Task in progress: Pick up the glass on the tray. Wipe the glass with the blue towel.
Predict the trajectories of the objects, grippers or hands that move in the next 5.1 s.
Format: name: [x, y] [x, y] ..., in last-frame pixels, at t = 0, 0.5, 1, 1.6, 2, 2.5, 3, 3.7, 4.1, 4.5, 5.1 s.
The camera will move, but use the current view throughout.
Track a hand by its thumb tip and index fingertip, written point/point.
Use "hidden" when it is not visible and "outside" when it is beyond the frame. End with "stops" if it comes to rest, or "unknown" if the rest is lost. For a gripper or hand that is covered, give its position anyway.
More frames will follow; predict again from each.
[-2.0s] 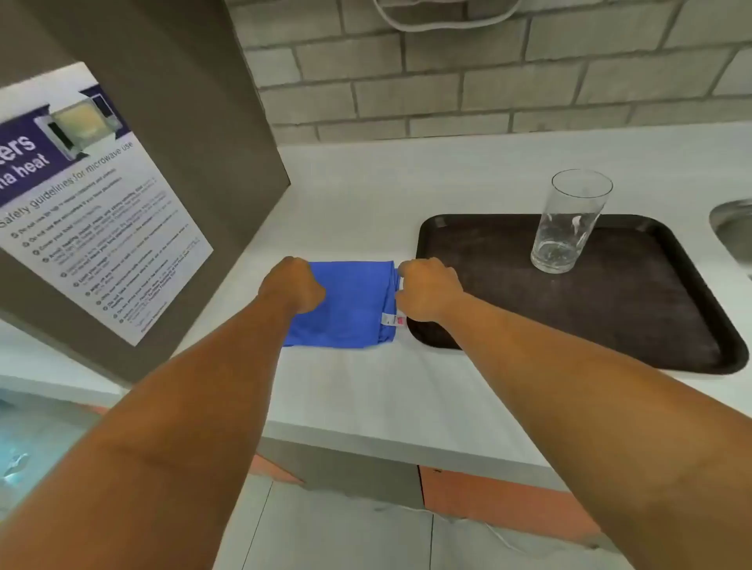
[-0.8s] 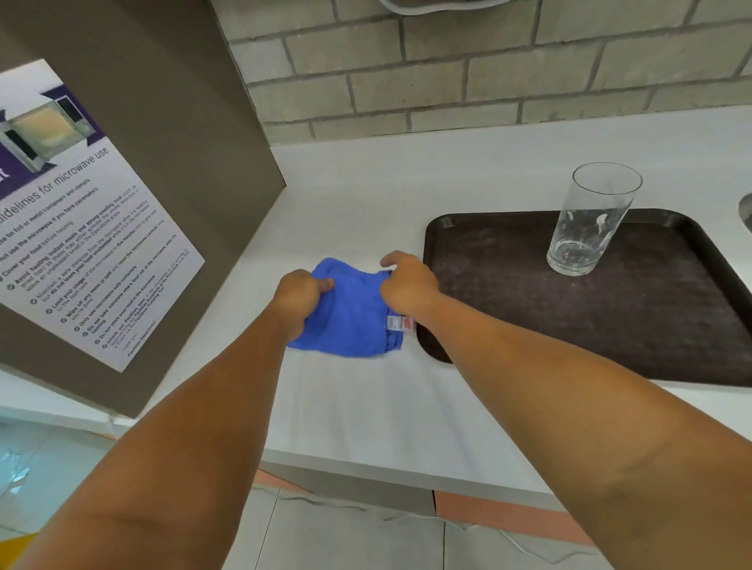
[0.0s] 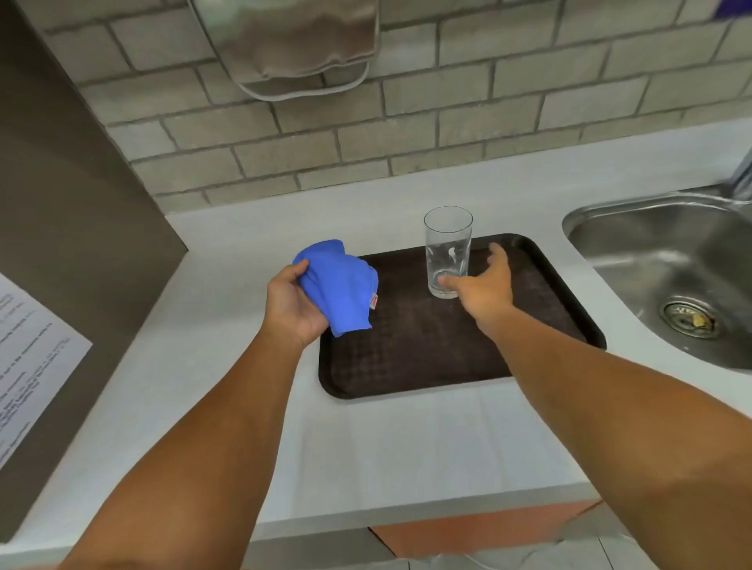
blue towel: [341, 286] [357, 282] [363, 225] [375, 165] [362, 154] [376, 171] [381, 184] [373, 195] [362, 185] [385, 157] [373, 169]
clear drinking glass: [448, 253] [447, 252] [422, 217] [406, 194] [397, 182] [408, 193] [414, 203] [420, 198] [408, 195] [421, 187] [422, 176]
left hand: [311, 268]/[334, 257] [330, 256]/[350, 254] [347, 199]/[348, 200] [380, 151]/[374, 135] [374, 141]/[363, 137] [385, 148]/[356, 140] [390, 158]/[375, 171] [366, 154]/[367, 154] [349, 149]/[327, 148] [399, 138]/[378, 136] [374, 129]/[369, 129]
right hand: [439, 280]/[488, 247] [430, 265]/[447, 235] [415, 208]/[412, 209] [408, 157]/[389, 188] [403, 148]/[392, 173] [418, 152]/[399, 184] [423, 163]/[401, 192] [446, 161]/[393, 198] [427, 156]/[403, 195] [419, 145]/[397, 188] [436, 134]/[398, 178]

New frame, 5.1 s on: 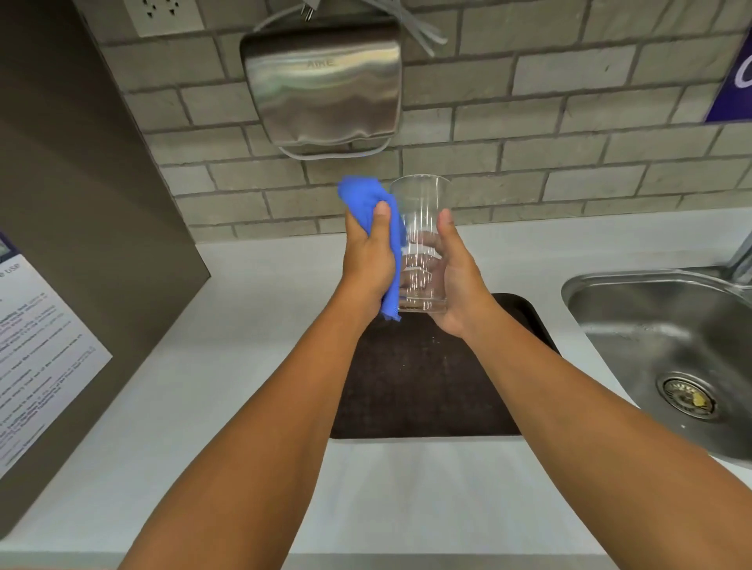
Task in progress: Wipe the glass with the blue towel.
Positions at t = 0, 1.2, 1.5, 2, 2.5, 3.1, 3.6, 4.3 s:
blue towel: [378, 235] [374, 211] [372, 234] [367, 218] [377, 260] [378, 251] [386, 243] [385, 274]
clear drinking glass: [421, 244] [413, 229] [413, 233] [411, 240] [416, 260] [416, 253] [425, 265] [418, 272]
left hand: [383, 203]/[379, 201] [382, 191]/[373, 184] [364, 195]/[368, 190] [379, 195]/[367, 188] [374, 217]/[376, 218] [369, 216]/[369, 212] [397, 227]/[389, 218] [373, 235]/[398, 253]
right hand: [435, 212]/[401, 242] [408, 198]/[393, 226] [430, 200]/[388, 225] [403, 208]/[394, 235] [425, 232]/[397, 252] [427, 222]/[406, 252] [420, 234]/[406, 260] [430, 241]/[392, 271]

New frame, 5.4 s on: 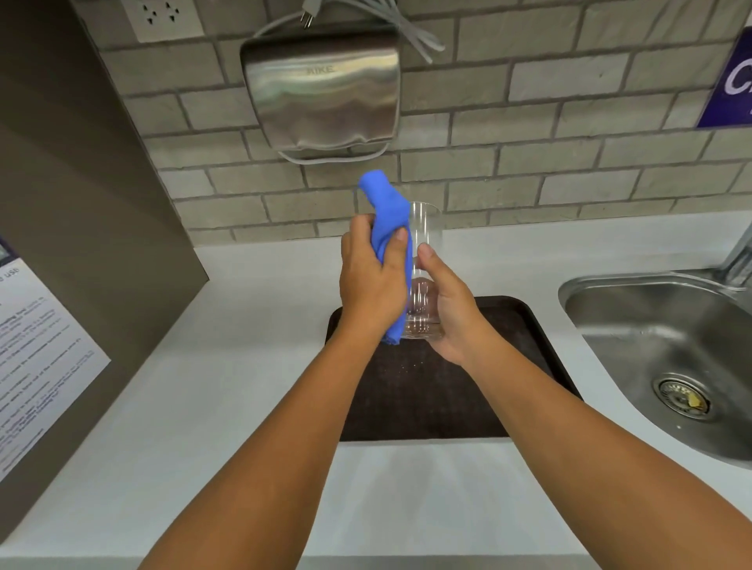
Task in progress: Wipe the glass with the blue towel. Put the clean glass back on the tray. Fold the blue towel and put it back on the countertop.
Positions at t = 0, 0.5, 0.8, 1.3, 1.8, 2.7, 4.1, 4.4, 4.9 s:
blue towel: [390, 241] [361, 273] [369, 251] [371, 286] [366, 310] [372, 339] [344, 340] [325, 346] [311, 342]
clear drinking glass: [421, 270] [395, 279] [408, 274] [402, 270] [427, 302] [437, 324] stops
left hand: [397, 230]/[393, 231] [347, 241]/[350, 242] [371, 227]/[369, 225] [365, 252]/[372, 255] [351, 277]/[365, 277] [356, 312]/[364, 314] [335, 319]/[347, 317] [314, 335]/[330, 316] [273, 309]/[267, 315]
right hand: [416, 248]/[395, 268] [405, 251]/[394, 273] [396, 250]/[383, 278] [397, 250]/[382, 271] [418, 292]/[423, 296] [418, 331]/[443, 307] [360, 303]/[344, 326] [337, 313]/[333, 313] [359, 297]/[347, 318]

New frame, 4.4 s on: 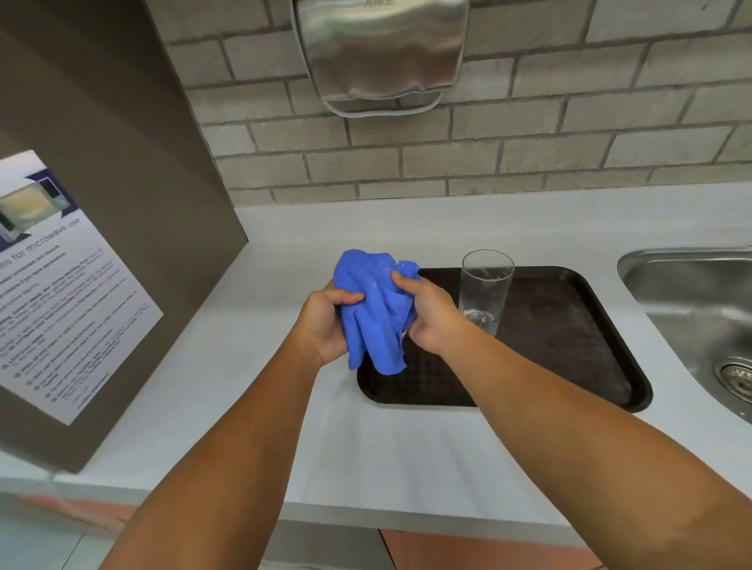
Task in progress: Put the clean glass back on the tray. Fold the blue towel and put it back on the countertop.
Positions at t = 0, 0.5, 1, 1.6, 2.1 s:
blue towel: [375, 308] [360, 304] [331, 314] [295, 353] [294, 363]
left hand: [366, 296]/[380, 278] [323, 269]/[317, 274] [296, 281]/[294, 284] [256, 318]/[253, 326] [266, 334]/[252, 324]
right hand: [388, 275]/[383, 275] [410, 260]/[396, 282] [372, 281]/[367, 283] [338, 311]/[339, 318] [324, 330]/[335, 305]

